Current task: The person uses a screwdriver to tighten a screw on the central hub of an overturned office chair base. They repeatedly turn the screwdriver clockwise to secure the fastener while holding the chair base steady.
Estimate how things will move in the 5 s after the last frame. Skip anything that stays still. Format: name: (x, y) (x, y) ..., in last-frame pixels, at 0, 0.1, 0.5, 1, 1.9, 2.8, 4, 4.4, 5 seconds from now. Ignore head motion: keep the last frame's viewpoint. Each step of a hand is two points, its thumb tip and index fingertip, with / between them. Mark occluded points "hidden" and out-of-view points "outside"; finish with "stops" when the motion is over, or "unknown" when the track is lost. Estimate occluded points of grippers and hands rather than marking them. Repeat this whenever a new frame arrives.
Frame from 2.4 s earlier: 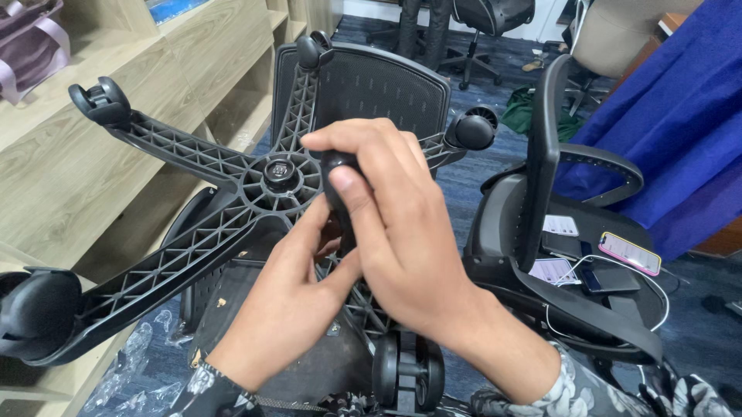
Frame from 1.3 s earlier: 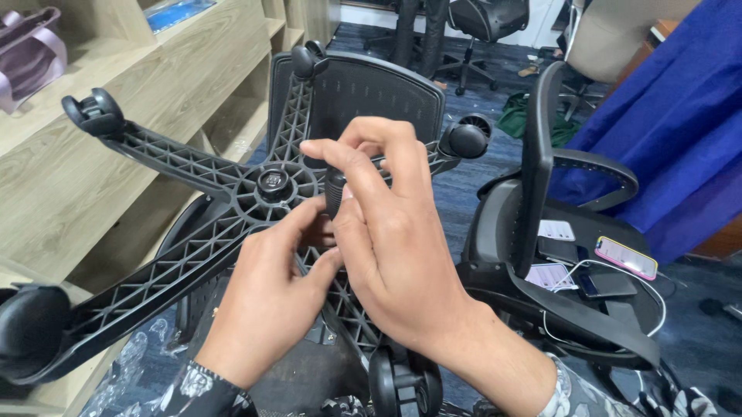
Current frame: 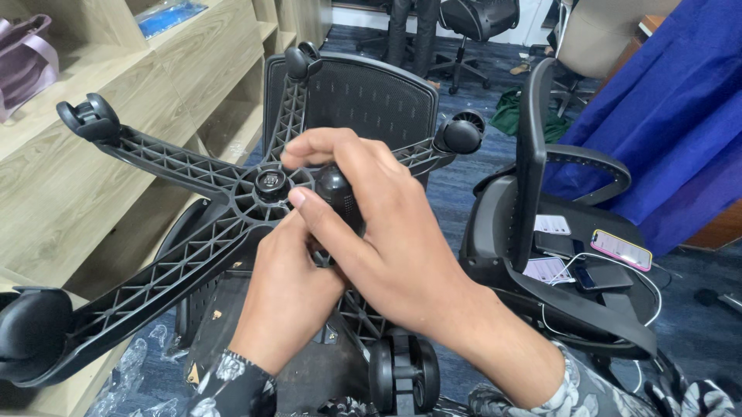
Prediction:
black-handled screwdriver: (339, 202) (334, 192) (333, 193) (335, 202) (347, 204) (355, 203) (360, 208) (363, 210) (372, 202)
left hand: (345, 247)/(340, 224) (349, 258)/(354, 221) (343, 255)/(344, 227) (346, 273)/(353, 238) (353, 262)/(352, 217) (361, 244)/(354, 223) (364, 243)/(360, 201) (378, 246)/(362, 223) (366, 246)/(363, 201)
right hand: (304, 204)/(301, 158) (308, 194)/(300, 131) (335, 204)/(312, 132) (319, 213)/(295, 138) (349, 203)/(330, 133) (342, 170)/(347, 138) (358, 170)/(353, 140) (351, 190)/(352, 156) (391, 162)/(358, 127)

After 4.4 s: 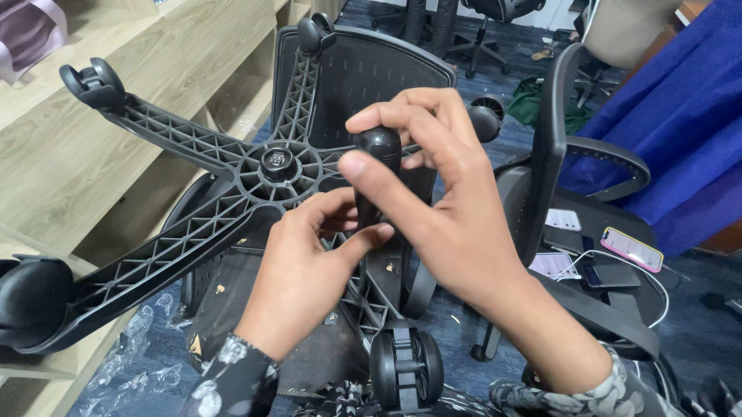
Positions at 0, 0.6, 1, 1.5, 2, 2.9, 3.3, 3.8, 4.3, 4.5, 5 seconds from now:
black-handled screwdriver: (372, 195) (383, 187) (385, 195) (408, 182) (407, 179) (403, 180) (399, 180) (394, 184) (389, 179) (393, 181) (387, 186)
left hand: (386, 234)/(370, 208) (373, 233)/(373, 185) (383, 238)/(375, 208) (405, 256)/(389, 201) (382, 275)/(366, 220) (380, 274)/(382, 263) (378, 273)/(382, 258) stops
right hand: (361, 173)/(364, 136) (406, 145)/(373, 105) (379, 166)/(377, 126) (397, 196)/(434, 133) (414, 164)/(425, 101) (428, 140)/(422, 96) (403, 157)/(399, 103) (396, 161)/(398, 102) (408, 144)/(404, 94) (404, 155)/(407, 117) (403, 154)/(392, 111)

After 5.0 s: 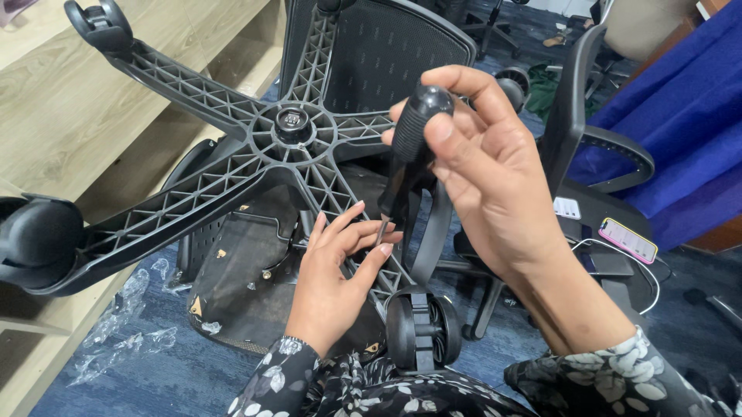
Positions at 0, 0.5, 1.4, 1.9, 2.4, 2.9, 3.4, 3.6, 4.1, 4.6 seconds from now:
right hand: (438, 117)/(424, 73) (427, 123)/(417, 71) (430, 115)/(430, 67) (423, 130)/(424, 72) (455, 112)/(427, 68) (461, 122)/(437, 63) (433, 134)/(435, 53) (415, 139)/(415, 64) (423, 150)/(424, 68) (421, 158)/(425, 74)

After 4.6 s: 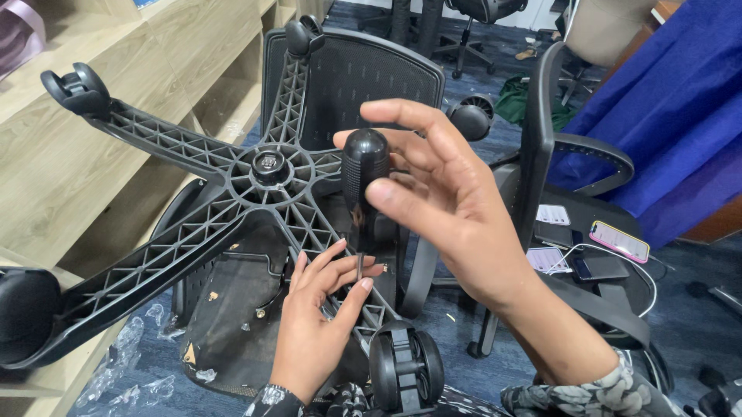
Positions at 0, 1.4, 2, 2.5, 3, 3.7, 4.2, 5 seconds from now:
black-handled screwdriver: (363, 197) (376, 201) (379, 200) (363, 205) (371, 202) (372, 200) (370, 199) (366, 208)
right hand: (378, 197)/(376, 118) (381, 189)/(372, 140) (399, 164)/(403, 133) (374, 184)/(360, 124) (376, 191)/(384, 134) (360, 204)/(362, 129) (372, 192)/(371, 126) (368, 211)/(362, 145)

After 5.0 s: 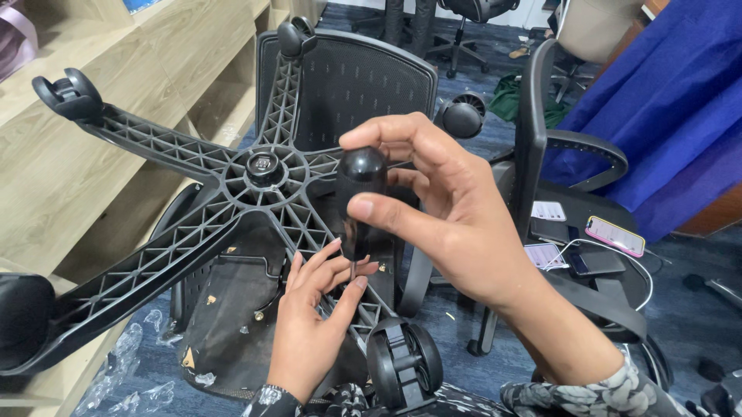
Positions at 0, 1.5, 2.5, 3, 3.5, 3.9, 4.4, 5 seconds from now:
right hand: (358, 207)/(351, 142) (367, 177)/(348, 141) (333, 215)/(343, 149) (345, 189)/(353, 130) (339, 198)/(350, 145) (333, 187)/(326, 140) (346, 190)/(345, 132) (322, 216)/(338, 150)

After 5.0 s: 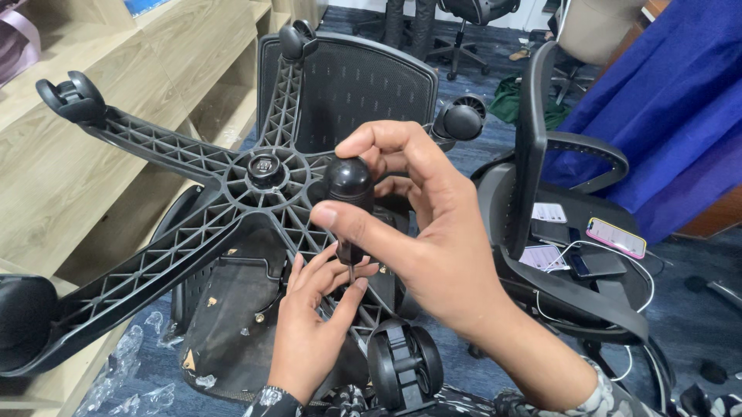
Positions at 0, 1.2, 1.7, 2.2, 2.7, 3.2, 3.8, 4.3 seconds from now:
black-handled screwdriver: (350, 212) (341, 209) (353, 206) (356, 201) (350, 206) (356, 206) (363, 201) (370, 203)
right hand: (326, 216)/(342, 151) (327, 232)/(338, 150) (357, 165)/(331, 143) (370, 165)/(344, 125) (340, 177)/(358, 144) (331, 193)/(340, 141) (358, 177)/(357, 128) (360, 169)/(371, 121)

